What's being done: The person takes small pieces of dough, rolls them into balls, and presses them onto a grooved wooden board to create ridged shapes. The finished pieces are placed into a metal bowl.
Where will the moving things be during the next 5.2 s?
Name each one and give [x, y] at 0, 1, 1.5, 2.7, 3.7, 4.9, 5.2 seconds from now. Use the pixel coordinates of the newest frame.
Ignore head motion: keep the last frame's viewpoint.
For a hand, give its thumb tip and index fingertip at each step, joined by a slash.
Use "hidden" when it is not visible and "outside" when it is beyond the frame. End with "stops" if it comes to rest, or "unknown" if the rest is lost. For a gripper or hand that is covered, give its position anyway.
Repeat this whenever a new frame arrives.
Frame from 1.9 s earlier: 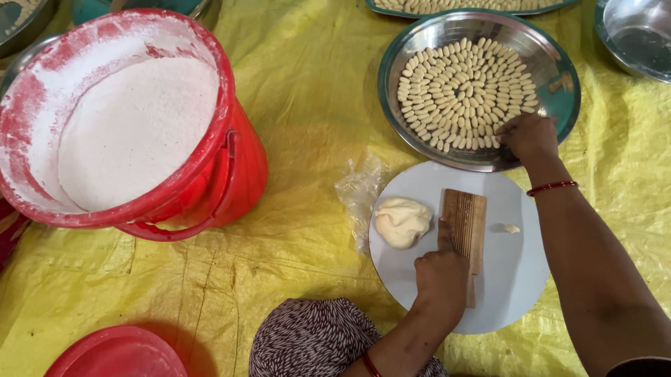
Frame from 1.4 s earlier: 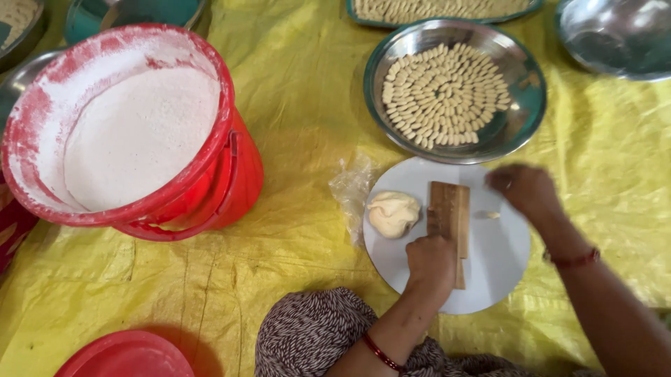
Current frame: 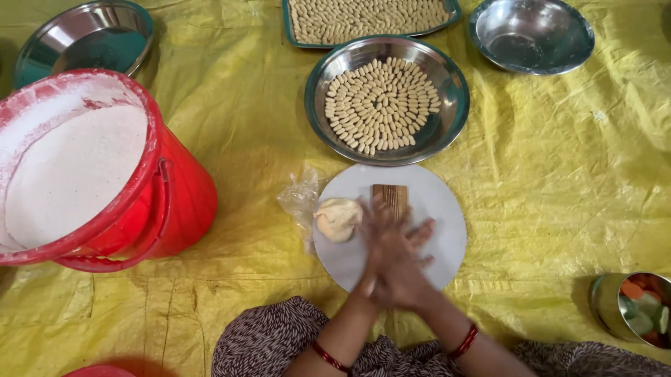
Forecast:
small oblong dough piece: hidden hidden hidden [400, 221] [380, 206] hidden hidden
left hand: [369, 220]/[409, 199] [357, 216]/[397, 201] [356, 222]/[396, 234] [369, 252]/[371, 242] [364, 258]/[367, 250] [361, 255]/[363, 246] [363, 251]/[365, 249]
right hand: [357, 276]/[359, 219] [353, 266]/[359, 213] [351, 277]/[344, 228] [396, 226]/[398, 218] [374, 204]/[383, 182] [397, 125]/[399, 123] [396, 172]/[394, 169]

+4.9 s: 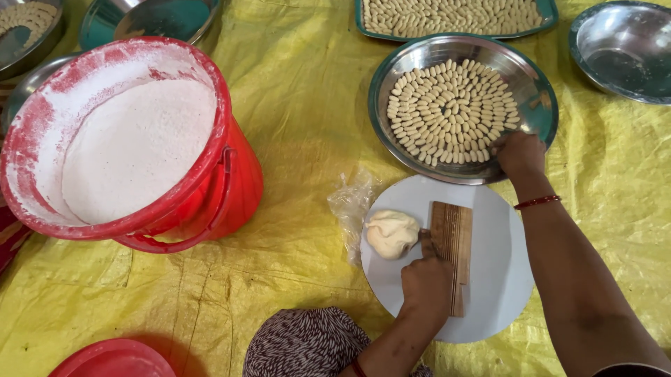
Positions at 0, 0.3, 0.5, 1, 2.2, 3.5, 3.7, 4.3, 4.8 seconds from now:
large lump of dough: [392, 232] [392, 232] [392, 232] [397, 248] [409, 264] [429, 256] [438, 255] [453, 255] [401, 260]
rolled strip of dough: hidden hidden hidden hidden hidden hidden hidden [462, 255] [404, 255]
left hand: [426, 287]/[430, 277] [433, 285]/[435, 284] [436, 271]/[437, 271] [390, 319]/[385, 303] [413, 318]/[424, 298] [435, 278]/[436, 242] [443, 255]/[441, 247] [449, 251]/[452, 237] [412, 259]/[419, 233]
right hand: [489, 144]/[489, 142] [490, 203]/[486, 199] [509, 315]/[505, 303] outside [465, 322]/[461, 304] [460, 280]/[461, 267] [475, 274]/[474, 260] [478, 272]/[476, 250] [431, 257]/[432, 250]

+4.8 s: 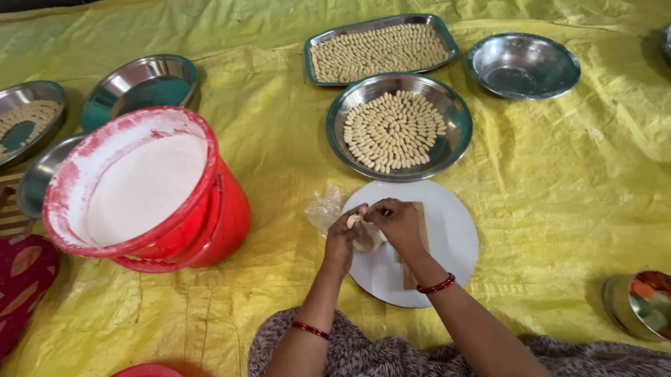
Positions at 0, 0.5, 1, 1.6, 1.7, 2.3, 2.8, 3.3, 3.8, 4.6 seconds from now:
rolled strip of dough: [354, 220] [351, 224] [348, 227] hidden hidden hidden [354, 227] [385, 218] [393, 214] [385, 212]
left hand: [362, 224]/[365, 206] [333, 201]/[337, 185] [338, 202]/[340, 186] [301, 194]/[316, 176] [304, 198]/[326, 179] [315, 200]/[337, 177] [336, 197]/[331, 174] [395, 222]/[397, 215] [396, 219]/[398, 222] [385, 205]/[387, 215]
right hand: [369, 214]/[370, 210] [355, 211]/[356, 203] [347, 232]/[339, 219] [320, 218]/[328, 188] [320, 211]/[331, 185] [343, 191]/[350, 178] [344, 245]/[352, 219] [397, 219]/[397, 210] [399, 218]/[395, 208] [449, 203]/[442, 213]

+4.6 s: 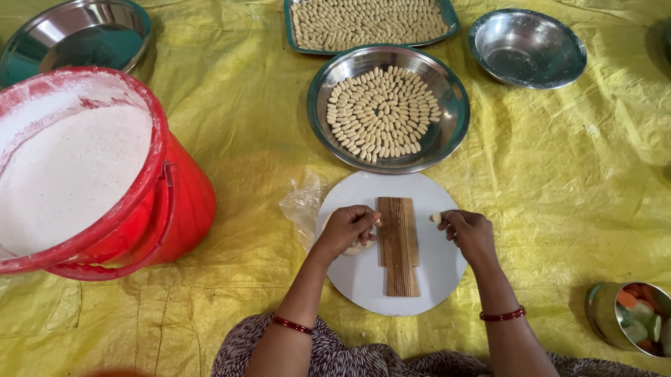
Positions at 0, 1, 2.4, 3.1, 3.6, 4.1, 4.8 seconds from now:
rolled strip of dough: [376, 222] [367, 224] [365, 227] [376, 243] [379, 232] [381, 241] [382, 241]
left hand: [377, 215]/[378, 225] [365, 216]/[369, 228] [364, 213]/[369, 225] [369, 246]/[374, 235] [378, 238]/[382, 238] [382, 238]/[381, 242] [386, 248]/[376, 252]
right hand: [450, 213]/[440, 223] outside outside [404, 287]/[403, 246] [397, 248]/[389, 227] [395, 243]/[391, 234] [391, 251]/[388, 237]

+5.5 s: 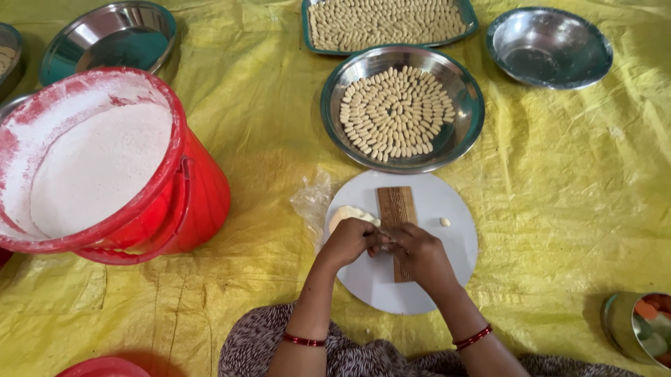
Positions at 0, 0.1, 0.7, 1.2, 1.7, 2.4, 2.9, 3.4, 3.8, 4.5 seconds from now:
rolled strip of dough: [382, 240] [379, 236] [377, 239] [375, 210] [378, 224] [380, 236] [378, 236] [367, 228] [355, 215] [350, 216]
small dough piece: hidden hidden hidden hidden hidden hidden hidden [428, 223] [454, 215] [445, 218]
left hand: [383, 238]/[382, 243] [384, 238]/[381, 245] [376, 226]/[380, 233] [373, 212]/[381, 210] [378, 230]/[384, 231] [378, 235]/[381, 202] [374, 240]/[380, 202] [366, 214]/[368, 193] [359, 203]/[361, 188] [368, 220]/[363, 192]
right hand: [389, 247]/[384, 226] [391, 243]/[386, 230] [436, 214]/[423, 226] [457, 213]/[461, 211] [387, 247]/[381, 221] [390, 247]/[379, 217] [387, 244]/[384, 232] [431, 216]/[422, 223] [457, 214]/[469, 219] [387, 234]/[390, 222]

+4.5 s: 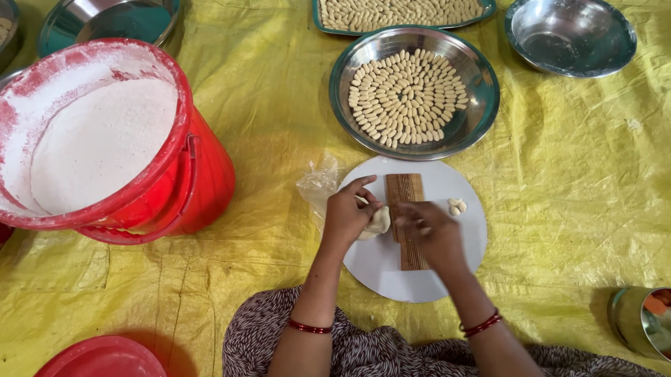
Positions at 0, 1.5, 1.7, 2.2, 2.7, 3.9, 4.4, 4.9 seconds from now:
large lump of dough: [376, 222] [376, 222] [376, 222] [376, 222] [376, 222] [376, 222] [376, 222] [352, 220]
rolled strip of dough: [363, 201] [384, 225] [384, 222] [380, 217] [388, 219] hidden hidden hidden
small dough piece: hidden [449, 207] [479, 207] [471, 210] [464, 213] stops
left hand: [382, 205]/[377, 177] [385, 210]/[387, 221] [387, 203]/[388, 217] [382, 213]/[387, 187] [379, 220]/[390, 188] [370, 194]/[377, 179] [369, 198]/[370, 172] [342, 184]/[338, 160]
right hand: [401, 221]/[404, 208] [456, 202]/[447, 207] [490, 203]/[486, 206] [443, 205]/[443, 195] [396, 230]/[396, 217] [466, 205]/[481, 210] [443, 201]/[443, 198] [359, 209]/[360, 199]

